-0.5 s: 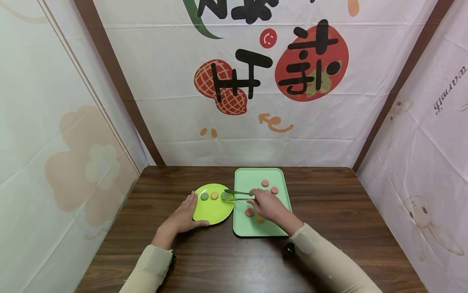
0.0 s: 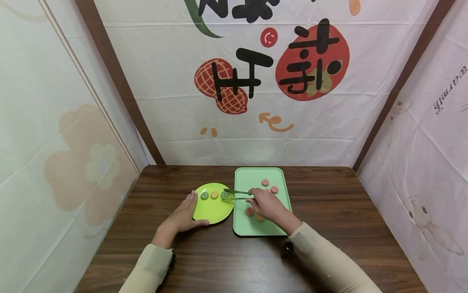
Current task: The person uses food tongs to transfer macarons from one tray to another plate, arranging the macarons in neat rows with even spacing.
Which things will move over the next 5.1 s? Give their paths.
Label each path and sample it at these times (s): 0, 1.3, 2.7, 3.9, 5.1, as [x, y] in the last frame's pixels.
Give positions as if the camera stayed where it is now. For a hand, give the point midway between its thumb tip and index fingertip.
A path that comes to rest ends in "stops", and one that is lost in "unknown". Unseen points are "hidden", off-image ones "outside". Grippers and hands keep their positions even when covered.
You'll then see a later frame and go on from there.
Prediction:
green food tongs: [239, 195] [240, 194] [263, 191] [278, 185] [279, 184]
right hand: [237, 198] [240, 199] [262, 194] [276, 190] [276, 189]

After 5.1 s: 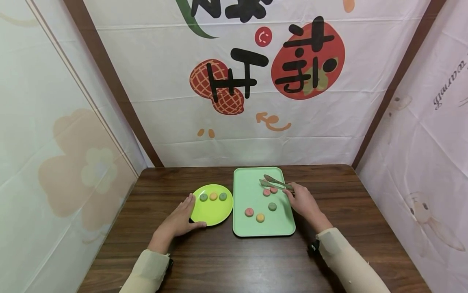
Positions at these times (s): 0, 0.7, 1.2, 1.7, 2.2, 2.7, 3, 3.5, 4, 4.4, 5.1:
green food tongs: [277, 184] [277, 184] [277, 184] [274, 184] [271, 185] [268, 187] [263, 188] [259, 190] [254, 192] [249, 193] [241, 196]
pink macaron: [265, 181] [265, 181] [264, 181] [262, 182] [258, 183] [254, 185] [251, 185] [246, 187] [240, 189] [236, 190] [226, 193]
right hand: [275, 189] [275, 189] [275, 190] [272, 191] [270, 192] [266, 193] [263, 193] [259, 193] [253, 196] [249, 200] [241, 200]

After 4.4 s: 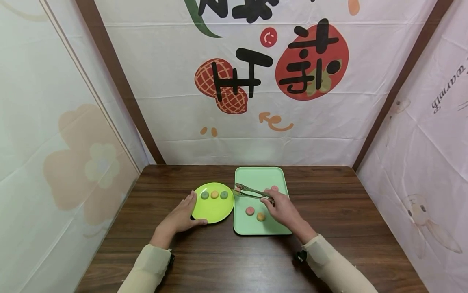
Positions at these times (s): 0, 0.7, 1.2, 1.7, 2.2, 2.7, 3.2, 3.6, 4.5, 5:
green food tongs: [251, 192] [242, 194] [235, 196] [229, 198] [223, 202] [219, 202] [217, 203] [216, 203] [223, 199] [233, 196]
pink macaron: [238, 189] [228, 192] [221, 193] [214, 197] [209, 201] [206, 203] stops
right hand: [251, 199] [243, 199] [236, 201] [229, 203] [223, 206] [219, 205] [218, 205] [217, 206] [223, 203] [232, 201]

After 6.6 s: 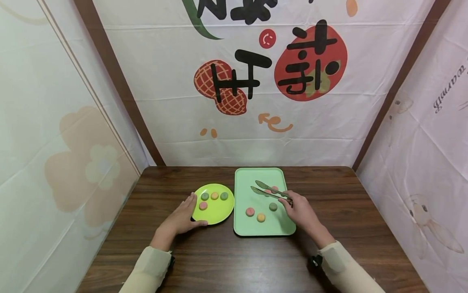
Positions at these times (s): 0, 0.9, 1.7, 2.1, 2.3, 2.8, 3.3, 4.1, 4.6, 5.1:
green food tongs: [271, 191] [282, 195] [282, 195] [282, 196] [282, 196] [281, 195] [278, 195] [271, 195] [266, 195] [261, 196]
pink macaron: [268, 192] [268, 192] [268, 192] [268, 192] [267, 192] [266, 191] [264, 192] [257, 191] [252, 192] [247, 193]
right hand: [270, 197] [279, 200] [279, 201] [279, 202] [279, 202] [279, 201] [276, 201] [270, 201] [265, 201] [261, 202]

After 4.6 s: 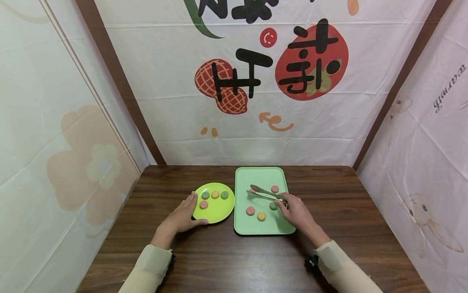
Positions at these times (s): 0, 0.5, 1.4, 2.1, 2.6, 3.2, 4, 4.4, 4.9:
green food tongs: [266, 194] [262, 195] [253, 196] [244, 198] [238, 200] [231, 202] stops
pink macaron: [252, 190] [248, 191] [239, 193] [230, 196] [225, 197] [217, 200] stops
right hand: [265, 199] [261, 201] [253, 203] [244, 203] [239, 205] [232, 205] [228, 204] stops

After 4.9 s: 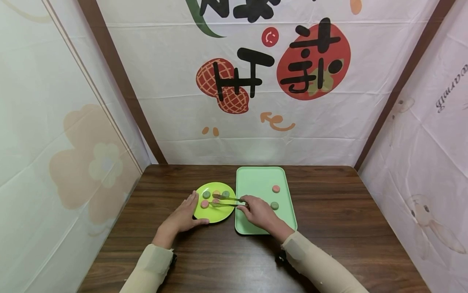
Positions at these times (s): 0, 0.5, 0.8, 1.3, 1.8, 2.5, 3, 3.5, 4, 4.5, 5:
green food tongs: [229, 201] [236, 201] [238, 200] [246, 199] [256, 198] [264, 201] [266, 205] [266, 210] stops
right hand: [229, 204] [234, 205] [238, 205] [246, 203] [255, 203] [263, 206] [266, 210] [267, 214] stops

